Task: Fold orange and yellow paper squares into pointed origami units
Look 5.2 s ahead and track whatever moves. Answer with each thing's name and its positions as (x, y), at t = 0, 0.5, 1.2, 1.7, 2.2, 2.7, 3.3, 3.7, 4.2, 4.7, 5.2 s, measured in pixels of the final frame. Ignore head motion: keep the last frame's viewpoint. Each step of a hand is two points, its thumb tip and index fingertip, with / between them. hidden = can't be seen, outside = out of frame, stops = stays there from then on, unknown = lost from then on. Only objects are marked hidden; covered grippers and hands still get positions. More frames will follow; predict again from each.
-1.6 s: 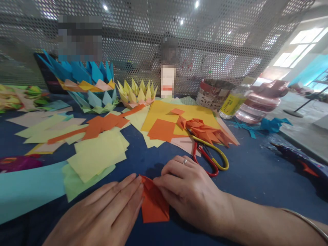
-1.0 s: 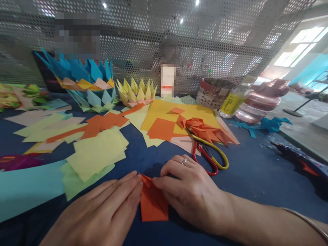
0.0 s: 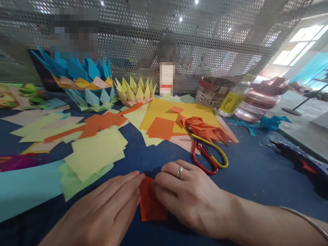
folded orange paper unit: (152, 202) (153, 202) (152, 202) (153, 204) (151, 200) (153, 200) (152, 200) (154, 201) (155, 201) (153, 194) (154, 195)
left hand: (124, 206)/(142, 191) (123, 205)/(142, 191) (125, 207)/(142, 191) (129, 206)/(147, 189) (136, 198)/(142, 178) (143, 200)/(148, 177) (136, 194)/(140, 177) (130, 197)/(153, 186) (147, 222)/(153, 202) (143, 209)/(155, 205) (140, 203)/(152, 212)
right hand: (156, 191)/(158, 197) (162, 180)/(157, 185) (157, 190)/(163, 199) (158, 196)/(164, 202) (161, 195)/(169, 205) (167, 201)/(179, 210) (168, 191)/(161, 195) (151, 223)/(165, 200) (159, 196)/(166, 198) (157, 205)/(166, 206) (158, 216)/(166, 211)

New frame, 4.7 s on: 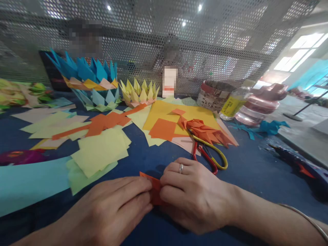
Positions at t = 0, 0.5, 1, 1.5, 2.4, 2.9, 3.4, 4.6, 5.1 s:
folded orange paper unit: (155, 191) (156, 192) (157, 193) (157, 193) (158, 195) (154, 192) (154, 193) (161, 202) (162, 201)
left hand: (148, 203)/(157, 202) (144, 199)/(155, 208) (151, 192)/(154, 199) (147, 189)/(146, 203) (146, 187)/(151, 197) unknown
right hand: (159, 202)/(167, 203) (159, 213)/(168, 208) (168, 207)/(171, 215) (164, 211)/(170, 200) (164, 214)/(170, 199) (160, 182)/(163, 178) (170, 196)/(158, 207) (165, 213)/(168, 209) (159, 200)/(170, 202)

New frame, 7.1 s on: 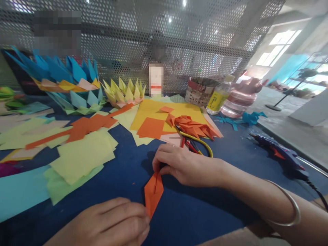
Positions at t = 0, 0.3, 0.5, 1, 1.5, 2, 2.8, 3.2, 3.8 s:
folded orange paper unit: (153, 193) (149, 184) (156, 141) hidden hidden hidden hidden hidden hidden
orange paper square: (151, 128) (151, 128) (151, 128) (151, 128) (151, 128) (145, 128) (146, 173) (140, 183) (144, 182)
right hand: (160, 170)/(159, 176) (161, 168)/(162, 174) (174, 136)/(170, 138) (187, 116)/(189, 109) (149, 121)/(150, 117) (133, 121)/(140, 114) (158, 170)/(146, 162) (159, 178)/(159, 191) (156, 177)/(162, 181)

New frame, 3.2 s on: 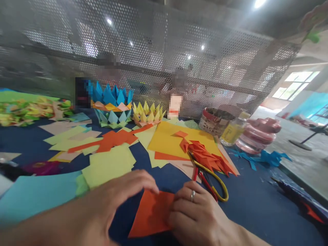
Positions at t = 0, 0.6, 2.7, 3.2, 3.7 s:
left hand: outside/(154, 192) (143, 205)/(137, 220) (147, 229)/(154, 226) unknown
right hand: (171, 211)/(169, 228) (166, 209)/(172, 216) (166, 214)/(163, 207) (181, 214)/(164, 199) (159, 228)/(165, 203)

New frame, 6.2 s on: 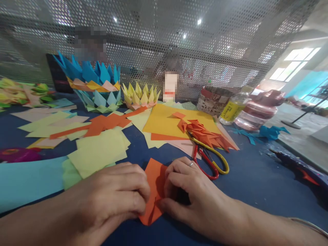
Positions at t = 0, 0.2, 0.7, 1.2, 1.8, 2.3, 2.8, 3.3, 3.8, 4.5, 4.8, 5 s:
orange paper square: (155, 191) (155, 191) (156, 191) (154, 186) (153, 185) (156, 185) (156, 188) (157, 188) (158, 188) (159, 188) (159, 180) (153, 188)
left hand: (138, 196)/(143, 217) (141, 198)/(142, 223) (151, 191)/(153, 193) (148, 209)/(155, 211) (148, 222)/(155, 217) (133, 228)/(152, 215) (141, 220)/(148, 218) (141, 223)/(148, 222) (147, 216)/(150, 219) (150, 216)/(148, 220) (135, 206)/(151, 197) (123, 195)/(147, 185)
right hand: (159, 203)/(172, 204) (160, 200)/(171, 202) (160, 199)/(172, 201) (160, 197)/(172, 201) (162, 197)/(173, 202) (165, 200)/(167, 187) (176, 192)/(165, 185) (170, 195)/(163, 175) (168, 175)/(162, 161) (181, 176)/(162, 167) (172, 180)/(163, 190) (161, 202)/(151, 200)

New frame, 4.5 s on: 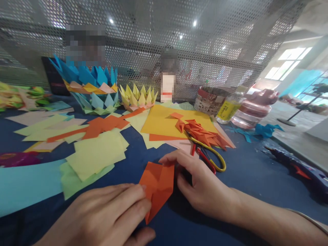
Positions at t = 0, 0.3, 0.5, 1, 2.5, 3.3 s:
orange paper square: (157, 187) (157, 180) (152, 187) (136, 218) (146, 203) (150, 203)
left hand: (149, 214)/(147, 218) (134, 205)/(150, 196) (123, 196)/(146, 185) (125, 189)/(143, 183) (124, 200)/(137, 218) (144, 200)/(142, 217)
right hand: (179, 175)/(160, 166) (170, 179)/(161, 189) (160, 200)/(150, 199) (160, 220)/(150, 199) (159, 216)/(163, 227) (150, 211)/(162, 219)

